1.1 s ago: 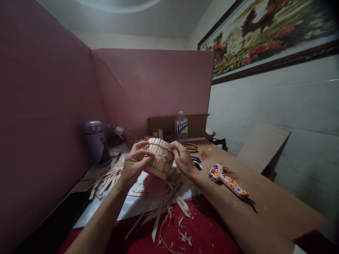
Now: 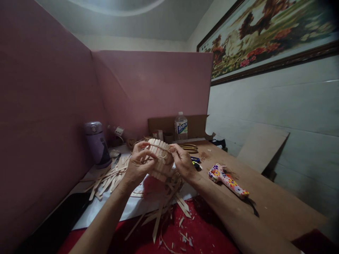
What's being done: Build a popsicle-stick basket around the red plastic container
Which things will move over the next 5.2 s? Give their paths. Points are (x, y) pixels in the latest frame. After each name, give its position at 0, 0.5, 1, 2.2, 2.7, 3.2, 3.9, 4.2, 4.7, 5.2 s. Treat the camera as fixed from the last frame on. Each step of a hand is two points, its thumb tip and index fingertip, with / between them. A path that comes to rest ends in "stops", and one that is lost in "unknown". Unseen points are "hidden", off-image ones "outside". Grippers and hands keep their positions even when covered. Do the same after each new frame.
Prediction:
popsicle-stick basket around red container: (158, 162) (158, 162) (159, 162) (158, 162) (159, 163) (158, 162) (146, 165) stops
left hand: (158, 159)/(156, 160) (157, 159)/(154, 161) (158, 159)/(157, 160) (157, 157)/(156, 160) (158, 159)/(153, 159) (153, 153)/(153, 151) (144, 150)/(140, 148) (140, 148)/(136, 146) (141, 147)/(137, 146) (143, 148)/(139, 147)
right hand: (171, 147)/(166, 150) (171, 148)/(165, 151) (172, 147)/(166, 150) (171, 148)/(166, 151) (170, 148)/(165, 152) (171, 148)/(167, 153) (173, 148)/(171, 141) (164, 158)/(162, 165) (164, 161)/(160, 155) (165, 157)/(160, 155)

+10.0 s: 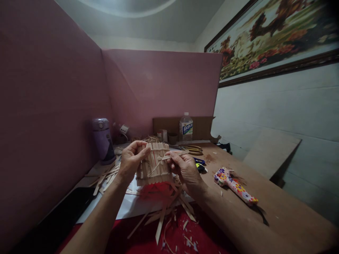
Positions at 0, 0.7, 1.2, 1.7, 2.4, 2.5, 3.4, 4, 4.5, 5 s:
right hand: (170, 152)/(167, 155) (170, 152)/(167, 154) (170, 152)/(167, 155) (168, 153)/(166, 156) (170, 153)/(167, 156) (170, 153)/(167, 156) (171, 152)/(168, 155) (177, 154)/(176, 151) (163, 169)/(159, 164) (165, 165)/(160, 164)

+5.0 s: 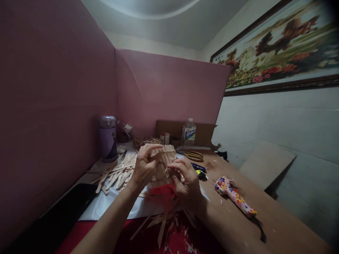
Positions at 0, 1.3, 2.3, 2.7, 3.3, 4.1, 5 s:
right hand: (172, 170)/(167, 168) (177, 172)/(171, 165) (174, 170)/(171, 170) (174, 168)/(172, 170) (176, 169)/(172, 167) (178, 167)/(174, 168) (177, 159)/(175, 159)

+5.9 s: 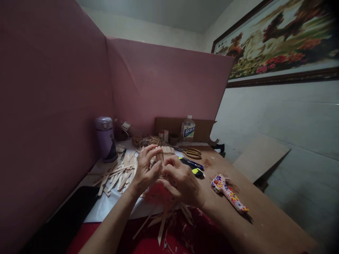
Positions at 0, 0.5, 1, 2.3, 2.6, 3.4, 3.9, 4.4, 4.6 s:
left hand: (160, 161)/(162, 151) (160, 160)/(163, 150) (157, 161)/(165, 153) (161, 165)/(165, 153) (162, 165)/(164, 152) (162, 164)/(165, 154) (164, 165)/(166, 153) (163, 164)/(166, 153) (166, 167)/(166, 154)
right hand: (161, 181)/(162, 178) (167, 171)/(167, 174) (168, 169)/(168, 174) (176, 167)/(174, 170) (173, 172)/(172, 175) (172, 170)/(167, 171) (173, 170)/(167, 167) (171, 169)/(169, 172) (172, 169)/(170, 173)

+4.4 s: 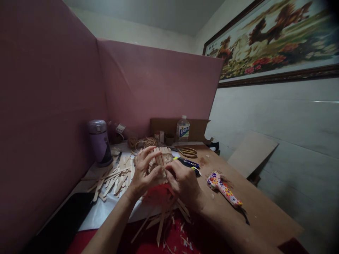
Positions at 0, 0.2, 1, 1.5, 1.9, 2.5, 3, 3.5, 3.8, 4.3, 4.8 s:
right hand: (168, 169)/(165, 173) (168, 169)/(167, 173) (167, 170)/(166, 172) (170, 170)/(165, 170) (171, 172)/(169, 173) (169, 170)/(167, 174) (170, 172)/(164, 172) (170, 172)/(164, 171) (176, 169)/(172, 166) (170, 171)/(167, 174) (171, 172)/(167, 173)

